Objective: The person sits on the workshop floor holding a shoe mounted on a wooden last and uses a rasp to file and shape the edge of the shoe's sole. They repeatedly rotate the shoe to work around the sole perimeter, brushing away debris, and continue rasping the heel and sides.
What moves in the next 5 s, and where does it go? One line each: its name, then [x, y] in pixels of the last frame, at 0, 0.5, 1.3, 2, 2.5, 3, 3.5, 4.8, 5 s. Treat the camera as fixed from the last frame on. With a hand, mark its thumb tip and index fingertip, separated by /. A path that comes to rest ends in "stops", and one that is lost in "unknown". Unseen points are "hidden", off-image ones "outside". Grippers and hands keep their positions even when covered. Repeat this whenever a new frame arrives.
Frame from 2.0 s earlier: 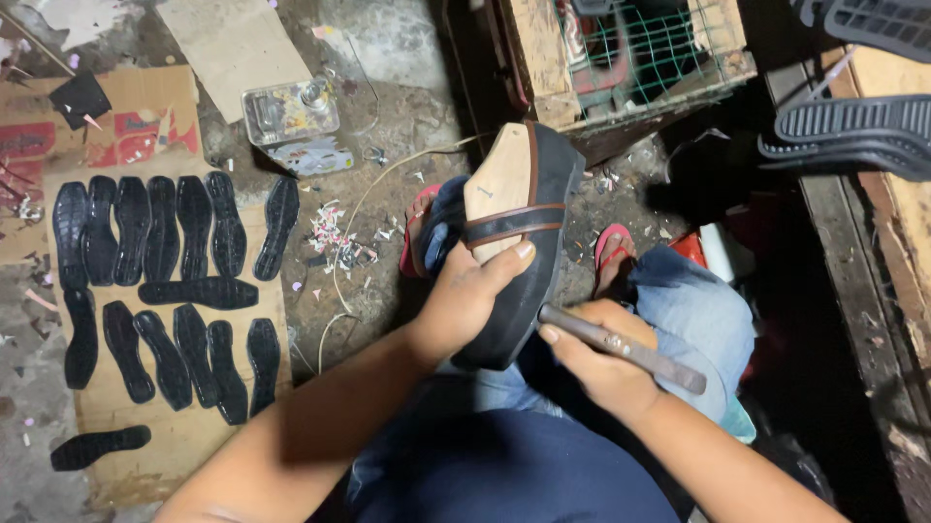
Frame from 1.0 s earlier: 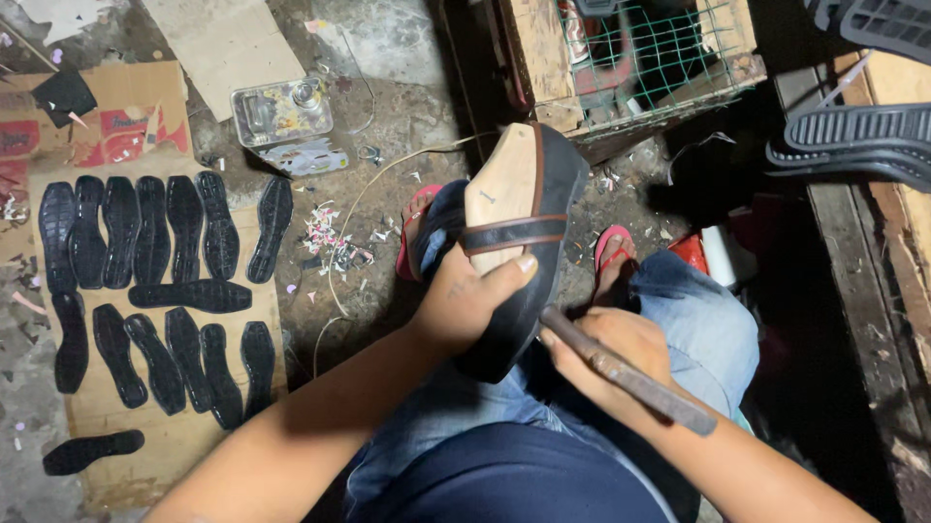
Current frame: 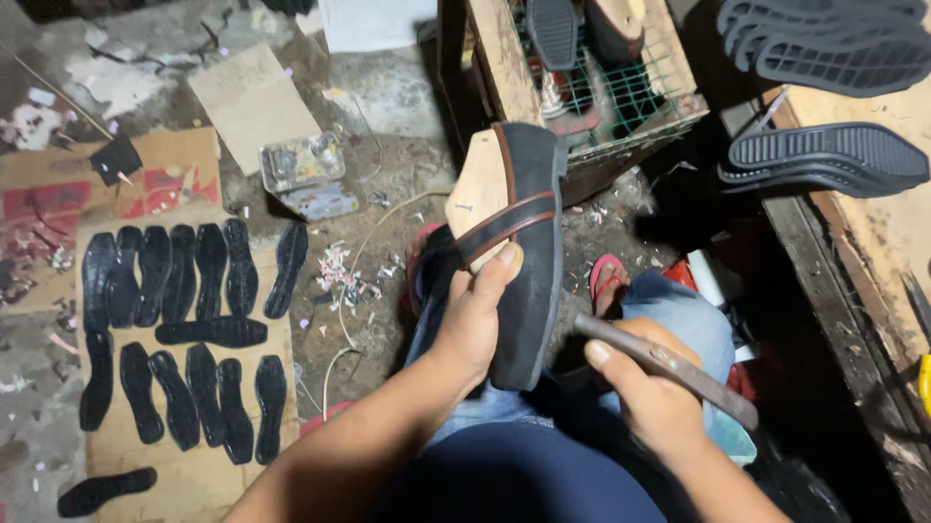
black shoe with brown-trimmed strap on a wooden last: [512, 250] [531, 277] [514, 269] [496, 266] [488, 274] [513, 326] [523, 332] [546, 314] [544, 312]
long metal rasp tool: [666, 366] [679, 421] [664, 439] [645, 452] [662, 455] [621, 396] [615, 384] [669, 430] [671, 449]
left hand: [508, 256]/[524, 238] [522, 267]/[545, 250] [522, 270]/[526, 239] [511, 265]/[511, 240] [485, 255]/[504, 245] [485, 293]/[521, 288] [553, 376]/[564, 301] [630, 374]/[637, 310] [623, 362]/[634, 312]
right hand: [595, 354]/[597, 346] [598, 408]/[605, 396] [585, 426]/[590, 415] [549, 428]/[576, 434] [582, 418]/[588, 410] [539, 452]/[601, 332] [558, 400]/[586, 310] [616, 388]/[667, 353] [614, 399]/[661, 361]

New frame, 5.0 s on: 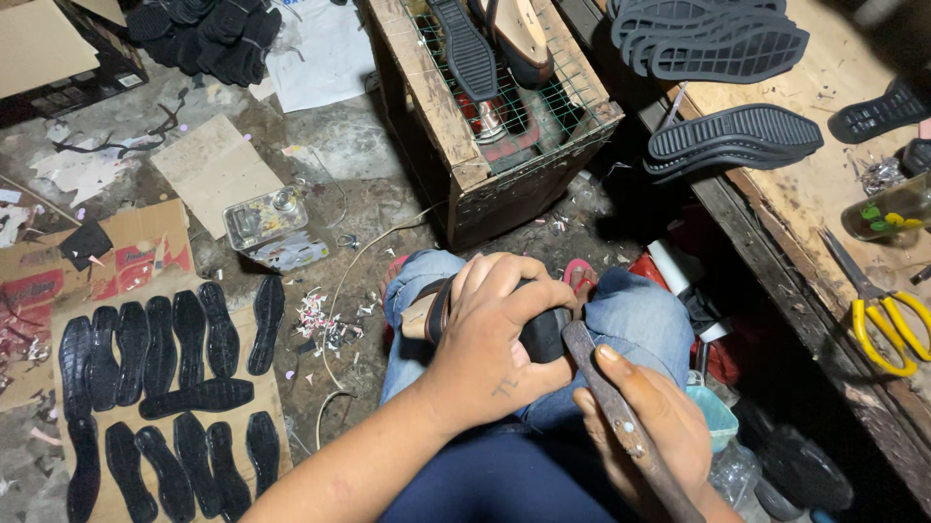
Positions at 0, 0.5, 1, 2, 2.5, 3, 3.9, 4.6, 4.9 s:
black shoe with brown-trimmed strap on a wooden last: [492, 320] [493, 321] [495, 329] [492, 347] [493, 352] [493, 352] [490, 348] [492, 350] [498, 350]
long metal rasp tool: [628, 429] [622, 428] [631, 362] [659, 477] [663, 485] [645, 469] [633, 400] [621, 387] [607, 348]
left hand: [571, 354]/[569, 306] [573, 358]/[570, 303] [566, 366]/[551, 292] [571, 399]/[575, 348] [579, 407]/[583, 363] [584, 411]/[577, 356] [573, 391]/[568, 335] [575, 395]/[573, 342] [564, 395]/[566, 335]
right hand: [574, 392]/[604, 347] [574, 390]/[605, 349] [581, 361]/[609, 294] [605, 456]/[626, 407] [612, 463]/[626, 408] [606, 458]/[610, 406] [585, 401]/[602, 346] [583, 388]/[591, 356] [580, 358]/[579, 331]

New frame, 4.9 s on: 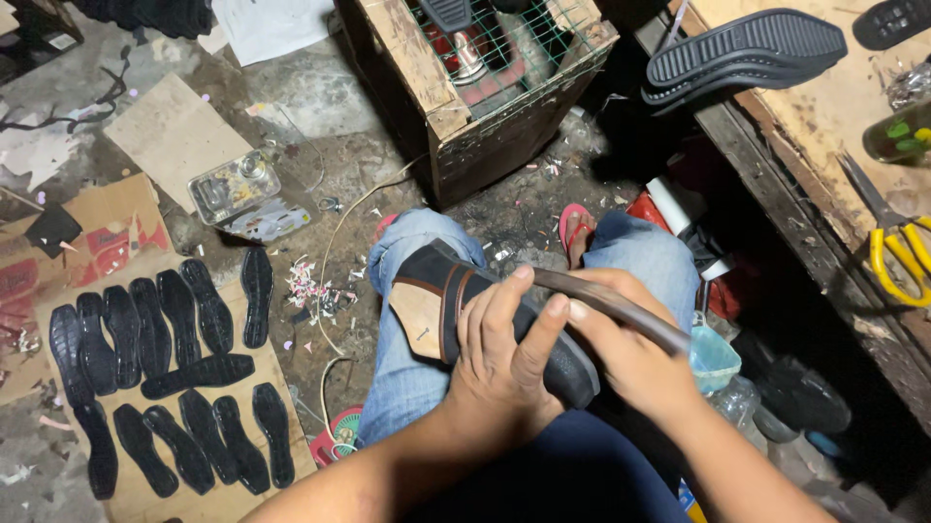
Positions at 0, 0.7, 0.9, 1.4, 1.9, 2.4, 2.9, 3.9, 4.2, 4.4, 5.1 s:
black shoe with brown-trimmed strap on a wooden last: [487, 320] [484, 316] [483, 316] [481, 316] [487, 316] [489, 305] [563, 293] [559, 317] [557, 324] [552, 326] [547, 326]
long metal rasp tool: [608, 305] [660, 414] [695, 442] [672, 418] [656, 376] [673, 364] [659, 360] [643, 332] [653, 346] [657, 355] [650, 349]
left hand: [562, 359]/[561, 300] [565, 364]/[573, 291] [569, 356]/[568, 287] [571, 355]/[568, 290] [581, 352]/[561, 282] [557, 348]/[539, 285] [578, 238]/[496, 168] [512, 234]/[525, 167] [499, 236]/[523, 178] [495, 229]/[508, 190] [490, 200]/[502, 188]
right hand: [578, 318]/[577, 288] [600, 393]/[608, 346] [621, 425]/[624, 365] [604, 401]/[609, 353] [610, 383]/[612, 332] [618, 360]/[642, 311] [611, 399]/[584, 286] [596, 366]/[552, 305] [604, 379]/[567, 303] [603, 387]/[560, 305] [596, 383]/[559, 302]

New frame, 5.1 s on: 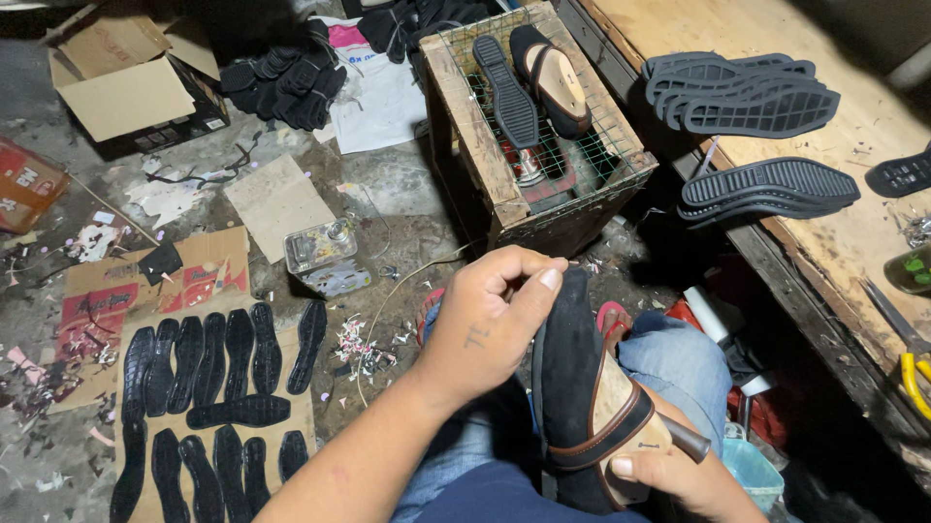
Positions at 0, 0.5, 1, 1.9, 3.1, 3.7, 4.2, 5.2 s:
black shoe with brown-trimmed strap on a wooden last: [586, 395] [590, 391] [590, 396] [588, 375] [617, 363] [621, 344] [601, 306] [551, 383]
long metal rasp tool: [681, 437] [681, 432] [678, 437] [683, 396] [701, 380] [710, 387] [732, 390] [688, 327]
left hand: [553, 279]/[561, 272] [537, 322]/[564, 272] [538, 322]/[558, 281] [541, 275]/[540, 221] [577, 365]/[554, 276] [591, 400]/[556, 304] [542, 365]/[504, 262] [599, 305]/[583, 257]
right hand: [628, 461]/[595, 383] [629, 455]/[597, 378] [628, 462]/[592, 384] [639, 409]/[599, 364] [663, 366]/[610, 342] [659, 367]/[627, 341] [700, 382]/[690, 351] [639, 309]/[618, 267]

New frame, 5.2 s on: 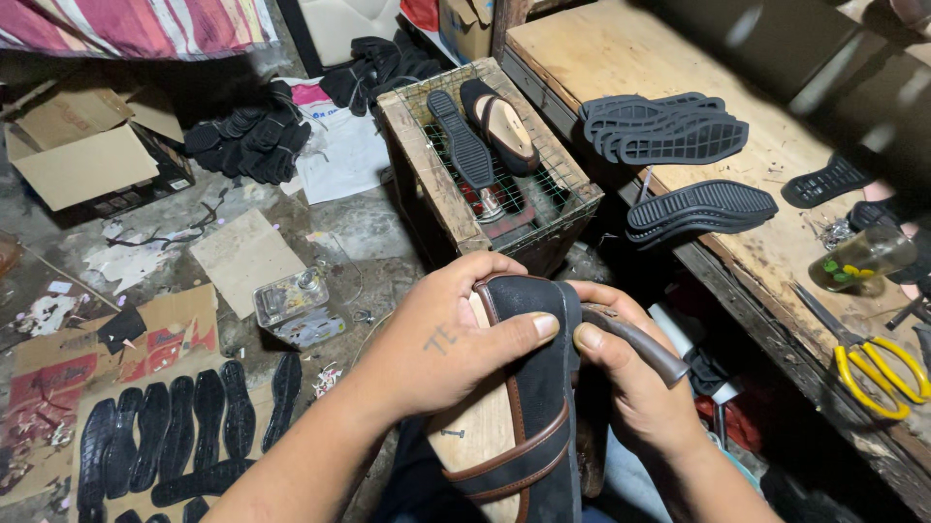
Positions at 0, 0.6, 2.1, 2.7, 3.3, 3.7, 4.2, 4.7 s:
black shoe with brown-trimmed strap on a wooden last: [516, 407] [472, 413] [447, 421] [453, 428] [449, 422] [453, 418] [463, 422] [473, 416]
long metal rasp tool: [633, 341] [648, 400] [556, 453] [567, 458] [554, 462] [558, 454] [574, 423] [590, 399]
left hand: [547, 329]/[532, 287] [448, 330]/[508, 277] [441, 333]/[480, 324] [453, 342]/[493, 328] [446, 327]/[480, 323] [452, 330]/[488, 321] [459, 335]/[508, 318] [472, 331]/[525, 303]
right hand: [588, 330]/[568, 293] [592, 387]/[611, 322] [525, 434]/[545, 387] [543, 441]/[566, 395] [524, 440]/[539, 399] [530, 430]/[549, 383] [537, 408]/[557, 361] [549, 389]/[572, 335]

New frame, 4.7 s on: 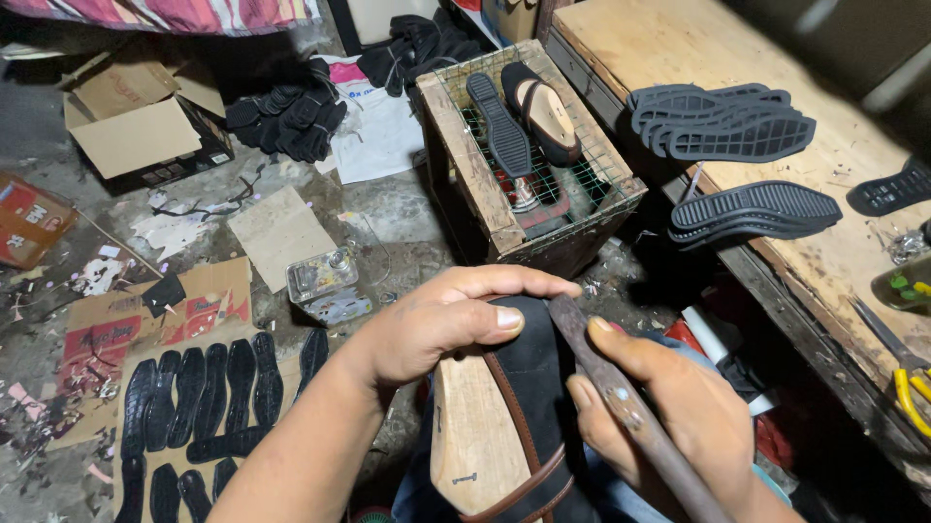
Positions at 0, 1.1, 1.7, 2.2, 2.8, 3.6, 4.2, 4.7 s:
black shoe with brown-trimmed strap on a wooden last: [506, 414] [487, 417] [492, 415] [487, 413] [492, 415] [494, 419] [493, 413] [513, 410]
long metal rasp tool: [628, 407] [598, 481] [608, 443] [614, 469] [624, 435] [627, 427] [614, 466] [633, 369]
left hand: [511, 328]/[566, 302] [479, 326]/[530, 323] [488, 324]/[531, 319] [473, 316]/[520, 315] [477, 322]/[524, 325] [481, 328]/[534, 323] [486, 309]/[547, 291] [497, 314]/[541, 297]
right hand: [584, 392]/[613, 339] [571, 454]/[594, 413] [568, 426]/[598, 391] [579, 447]/[602, 410] [579, 429]/[601, 385] [578, 416]/[601, 370] [582, 427]/[601, 398] [572, 383]/[604, 307]

